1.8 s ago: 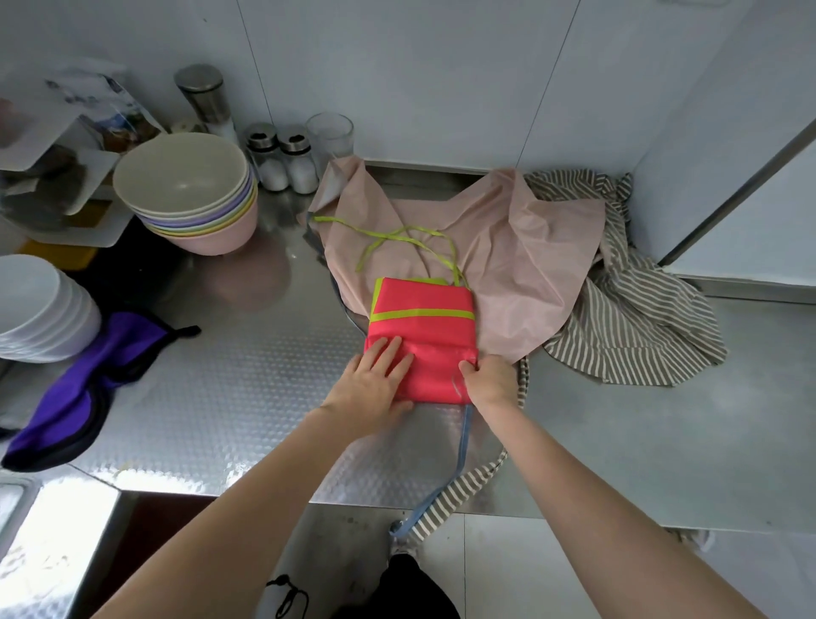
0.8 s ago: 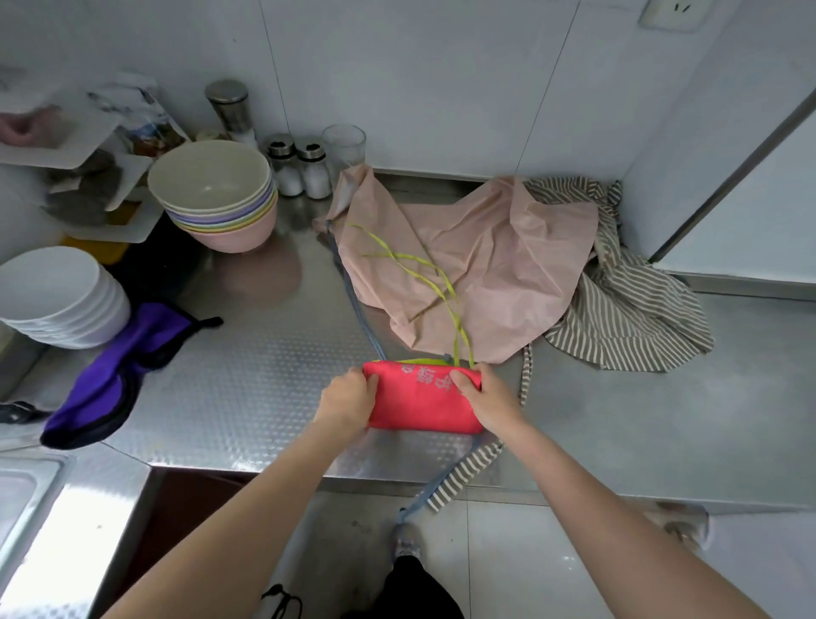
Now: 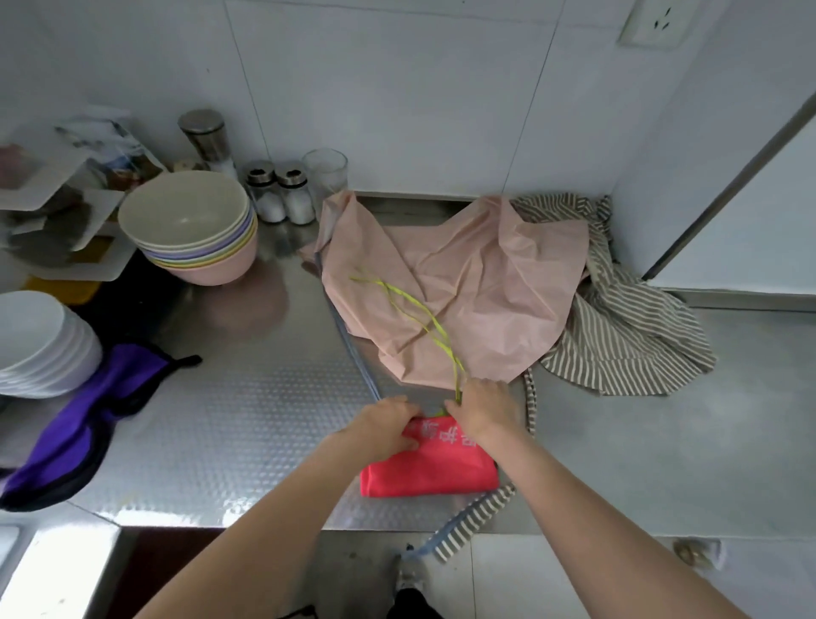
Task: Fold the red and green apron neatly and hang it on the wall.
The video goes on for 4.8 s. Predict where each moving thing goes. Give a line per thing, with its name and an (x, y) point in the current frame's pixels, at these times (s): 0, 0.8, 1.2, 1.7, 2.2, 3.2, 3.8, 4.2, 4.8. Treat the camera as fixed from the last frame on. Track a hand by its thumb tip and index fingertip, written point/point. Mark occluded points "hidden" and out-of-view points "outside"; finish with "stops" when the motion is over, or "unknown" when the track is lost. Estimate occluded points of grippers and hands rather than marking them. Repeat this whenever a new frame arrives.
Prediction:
red apron with green straps: (430, 459) (427, 462) (396, 363) (422, 357) (429, 422) (392, 435) (396, 416) (359, 417) (424, 358)
left hand: (417, 441)/(422, 411) (411, 430)/(420, 407) (379, 356)/(380, 349) (401, 346)/(416, 330) (432, 390)/(430, 373) (379, 415)/(406, 383) (383, 388)/(404, 373) (355, 389)/(381, 378) (402, 347)/(416, 325)
right hand: (448, 395)/(464, 390) (364, 309)/(358, 340) (480, 301)/(455, 334) (461, 378)/(448, 391) (452, 338)/(442, 356) (432, 347)/(427, 326) (417, 392)/(436, 375) (418, 359)/(413, 363) (439, 353)/(442, 349)

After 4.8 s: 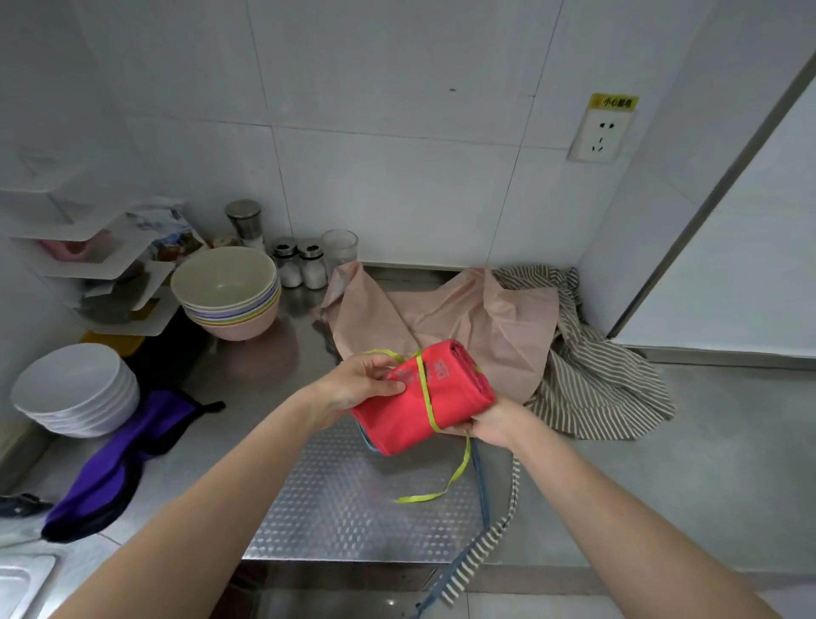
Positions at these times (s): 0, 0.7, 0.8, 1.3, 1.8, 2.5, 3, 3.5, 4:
red apron with green straps: (422, 398) (451, 478) (455, 466) (388, 469) (430, 485) (439, 484) (442, 478) (448, 481) (451, 477)
left hand: (404, 389)/(415, 372) (431, 466)/(465, 449) (436, 455)/(463, 439) (376, 450)/(385, 441) (418, 472)/(422, 444) (434, 422)/(434, 422) (439, 437)/(445, 434) (434, 411)/(450, 434) (441, 413)/(455, 415)
right hand: (434, 395)/(436, 391) (461, 446)/(468, 457) (469, 432)/(469, 449) (403, 429)/(418, 455) (394, 357)/(386, 378) (410, 409)/(422, 426) (425, 402)/(425, 415) (440, 407)/(427, 403) (439, 416)/(447, 412)

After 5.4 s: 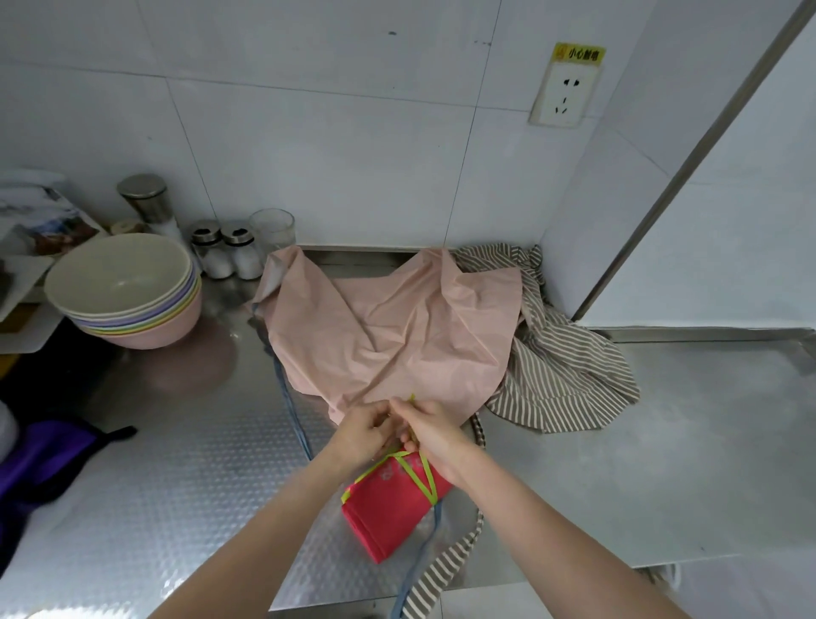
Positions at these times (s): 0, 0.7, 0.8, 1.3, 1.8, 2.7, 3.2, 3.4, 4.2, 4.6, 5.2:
red apron with green straps: (394, 503) (399, 505) (398, 507) (399, 510) (398, 510) (402, 501) (399, 502) (399, 502) (391, 495) (447, 504) outside
left hand: (394, 414)/(400, 428) (391, 412)/(396, 424) (388, 415)/(394, 427) (369, 432)/(383, 437) (364, 403)/(375, 410) (384, 433)/(387, 431) (382, 419)/(386, 421) (373, 420)/(376, 413) (375, 487)/(376, 431) (415, 467)/(424, 419) outside
right hand: (390, 402)/(387, 417) (400, 420)/(393, 421) (401, 417)/(396, 409) (368, 426)/(373, 426) (372, 435)/(385, 451) (383, 419)/(384, 421) (382, 416)/(387, 419) (365, 436)/(378, 435) (387, 442)/(389, 440) (467, 412)/(447, 372) outside

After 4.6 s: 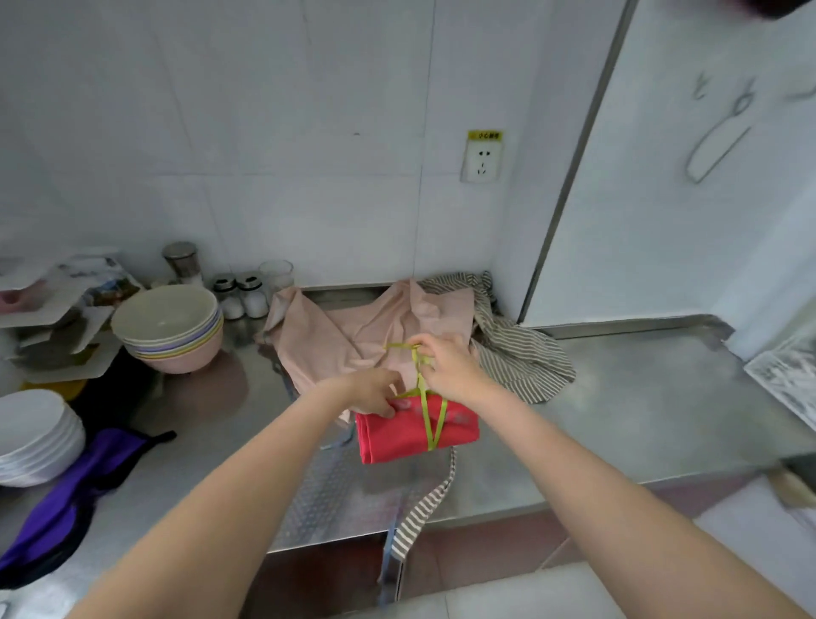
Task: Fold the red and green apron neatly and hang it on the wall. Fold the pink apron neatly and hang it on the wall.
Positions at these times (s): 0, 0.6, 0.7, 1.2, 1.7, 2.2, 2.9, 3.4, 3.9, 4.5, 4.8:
red apron with green straps: (417, 428) (628, 219) (676, 166) outside outside outside outside stops
pink apron with blue straps: (370, 334) (370, 334) (370, 334) (370, 334) (370, 334) (370, 334) (370, 334) (370, 334) (389, 362) (370, 317) (369, 229)
left hand: (394, 410)/(400, 383) (617, 199)/(625, 182) (666, 146)/(677, 126) outside outside outside (739, 19)/outside (371, 327)/(378, 308) (288, 403)/(294, 385) (322, 286)/(316, 278) (313, 118)/(318, 119)
right hand: (424, 362)/(409, 340) (672, 158)/(655, 144) (721, 102)/(703, 82) outside outside outside outside (409, 304)/(404, 316) (340, 402)/(339, 403) (420, 189)/(415, 192) (378, 158)/(366, 94)

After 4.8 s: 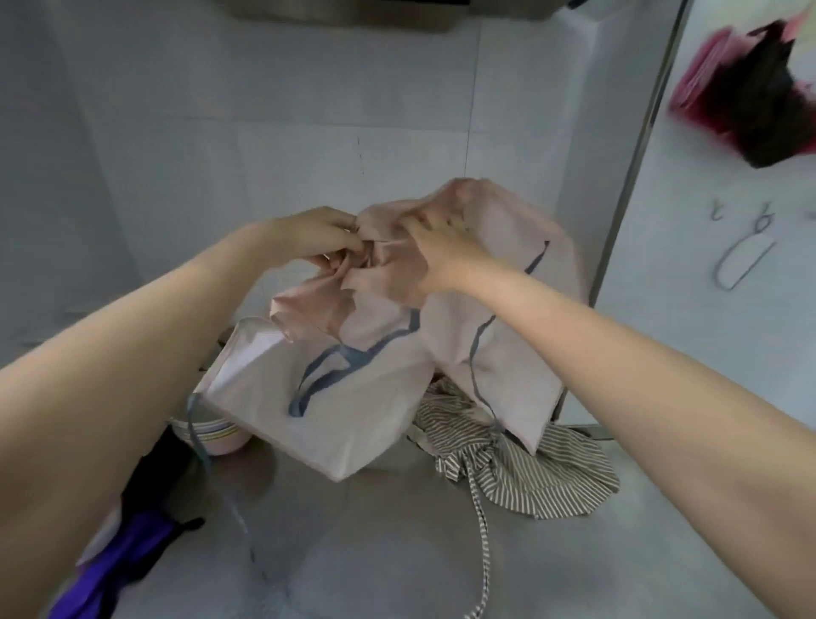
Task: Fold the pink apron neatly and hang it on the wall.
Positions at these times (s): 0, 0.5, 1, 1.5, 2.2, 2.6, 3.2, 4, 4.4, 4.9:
pink apron with blue straps: (402, 319) (383, 399) (430, 382) (447, 375) (409, 327) (411, 333) (451, 325) (386, 398) (443, 383) (441, 378)
left hand: (363, 253)/(367, 256) (300, 261)/(305, 246) (358, 292)/(347, 273) (378, 302)/(363, 258) (299, 239)/(304, 248) (302, 257)/(309, 252) (357, 305)/(368, 258) (305, 295)/(310, 300) (429, 311)/(399, 292) (416, 286)/(404, 274)
right hand: (415, 281)/(407, 228) (461, 308)/(461, 315) (427, 172)/(449, 171) (434, 121)/(474, 159) (470, 167)/(473, 173) (490, 207)/(497, 190) (489, 145)/(456, 152) (502, 213)/(473, 227) (446, 181)/(438, 192) (503, 164)/(490, 166)

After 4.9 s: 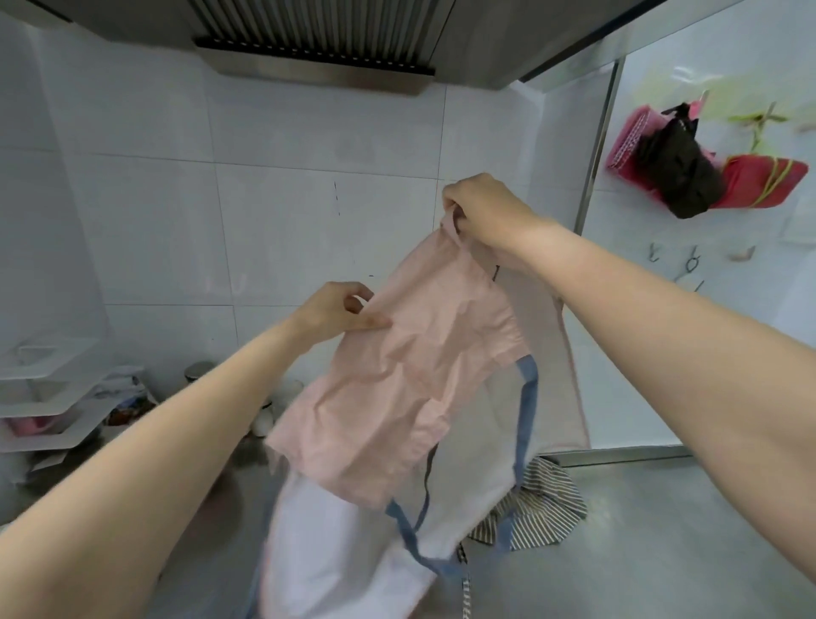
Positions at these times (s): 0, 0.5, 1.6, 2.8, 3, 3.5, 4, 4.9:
pink apron with blue straps: (414, 408) (354, 389) (396, 409) (418, 421) (406, 429) (428, 398) (459, 398) (415, 584)
left hand: (390, 321)/(379, 309) (324, 279)/(307, 274) (321, 364)/(319, 338) (404, 332)/(393, 327) (335, 324)/(341, 318) (320, 299)/(325, 286) (399, 408)/(396, 425) (331, 610)/(318, 545)
right hand: (467, 213)/(455, 215) (481, 226)/(463, 222) (456, 264)/(444, 261) (448, 285)/(446, 279) (436, 297)/(438, 289) (499, 231)/(482, 226) (389, 261)/(384, 255) (414, 557)/(412, 557)

